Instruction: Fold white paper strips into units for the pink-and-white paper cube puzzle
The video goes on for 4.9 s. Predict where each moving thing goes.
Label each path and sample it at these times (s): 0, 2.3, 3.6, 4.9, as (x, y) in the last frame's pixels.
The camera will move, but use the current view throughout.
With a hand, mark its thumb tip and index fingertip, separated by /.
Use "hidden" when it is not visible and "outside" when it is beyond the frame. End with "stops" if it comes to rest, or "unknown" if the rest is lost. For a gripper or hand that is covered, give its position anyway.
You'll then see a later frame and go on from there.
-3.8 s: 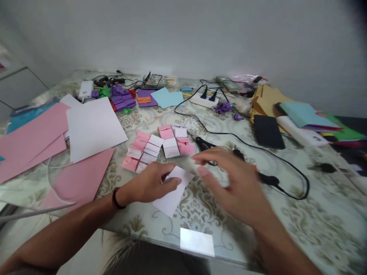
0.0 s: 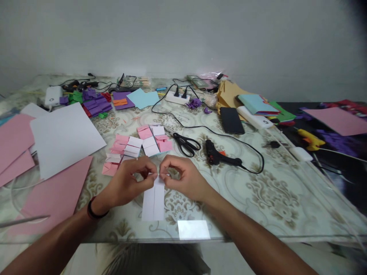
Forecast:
white folded paper strip: (154, 199) (156, 187) (155, 177) (149, 196)
left hand: (154, 175)/(155, 178) (153, 168)/(152, 172) (151, 176)/(151, 180) (152, 168)/(143, 179)

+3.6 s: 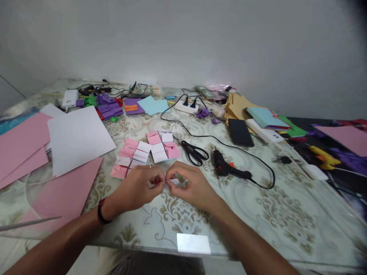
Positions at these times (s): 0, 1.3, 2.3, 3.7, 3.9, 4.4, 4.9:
white folded paper strip: (165, 183) (159, 201) (160, 176) (164, 181) (163, 180) (162, 181) (160, 177)
left hand: (160, 182)/(161, 186) (163, 173)/(153, 184) (160, 176)/(157, 181) (167, 174)/(161, 183) (166, 174)/(162, 182) (165, 173)/(162, 183) (166, 173)/(157, 186)
right hand: (169, 181)/(169, 184) (176, 179)/(176, 178) (166, 195)/(165, 194) (167, 176)/(174, 182) (167, 175)/(174, 181) (169, 172)/(177, 184) (165, 175)/(175, 188)

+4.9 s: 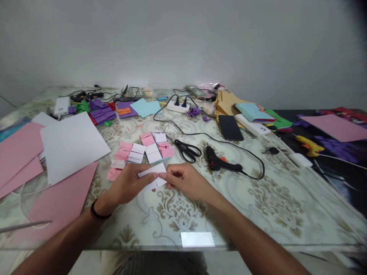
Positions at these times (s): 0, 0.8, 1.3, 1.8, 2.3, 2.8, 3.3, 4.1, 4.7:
white folded paper strip: (153, 177) (154, 178) (159, 186) (158, 186) (154, 182) (158, 196) (156, 187) (160, 195) (162, 189)
left hand: (158, 173)/(152, 186) (158, 174)/(151, 184) (160, 181)/(143, 185) (160, 176)/(146, 184) (155, 171)/(138, 181) (158, 176)/(145, 190) (156, 171)/(154, 182) (153, 183)/(154, 186) (159, 177)/(161, 181)
right hand: (157, 175)/(169, 187) (159, 173)/(170, 181) (159, 172)/(164, 178) (161, 173)/(164, 176) (166, 173)/(168, 174) (165, 183)/(165, 181) (170, 178)/(170, 177) (168, 185)/(167, 184) (167, 180)/(165, 180)

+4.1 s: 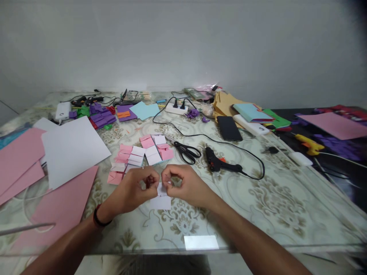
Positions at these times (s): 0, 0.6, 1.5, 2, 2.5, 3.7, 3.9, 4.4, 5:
white folded paper strip: (161, 197) (162, 192) (167, 187) (167, 190) (161, 175) (160, 167) (159, 171) (161, 167) (159, 170)
left hand: (153, 185)/(154, 188) (159, 180)/(161, 183) (158, 178)/(157, 184) (159, 181)/(158, 188) (152, 170)/(148, 179) (148, 163)/(157, 163) (154, 173)/(155, 161) (156, 177)/(158, 161) (151, 178)/(157, 167)
right hand: (168, 187)/(167, 187) (167, 182)/(165, 182) (163, 174)/(165, 177) (163, 181)/(165, 182) (168, 171)/(168, 172) (169, 167)/(167, 167) (172, 168)/(166, 170) (168, 172)/(161, 167) (168, 177)/(164, 171)

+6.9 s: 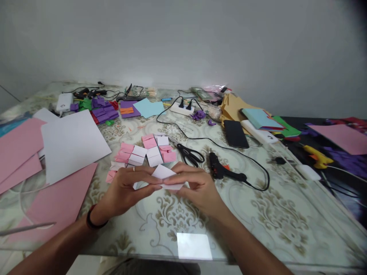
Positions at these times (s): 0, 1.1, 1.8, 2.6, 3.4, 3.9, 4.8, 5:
white folded paper strip: (167, 177) (167, 173) (157, 183) (157, 190) (155, 189) (152, 194) (157, 180) (159, 175)
left hand: (159, 185)/(163, 183) (149, 172)/(155, 169) (159, 187)/(158, 185) (158, 190)/(164, 185) (155, 190)/(164, 186) (159, 193)/(168, 191) (163, 181)/(164, 190) (162, 181)/(162, 188)
right hand: (167, 189)/(163, 180) (171, 177)/(172, 180) (170, 187)/(168, 187) (166, 190)/(167, 188) (169, 190)/(171, 190) (167, 188)/(168, 194) (165, 180)/(166, 186) (166, 176)/(168, 183)

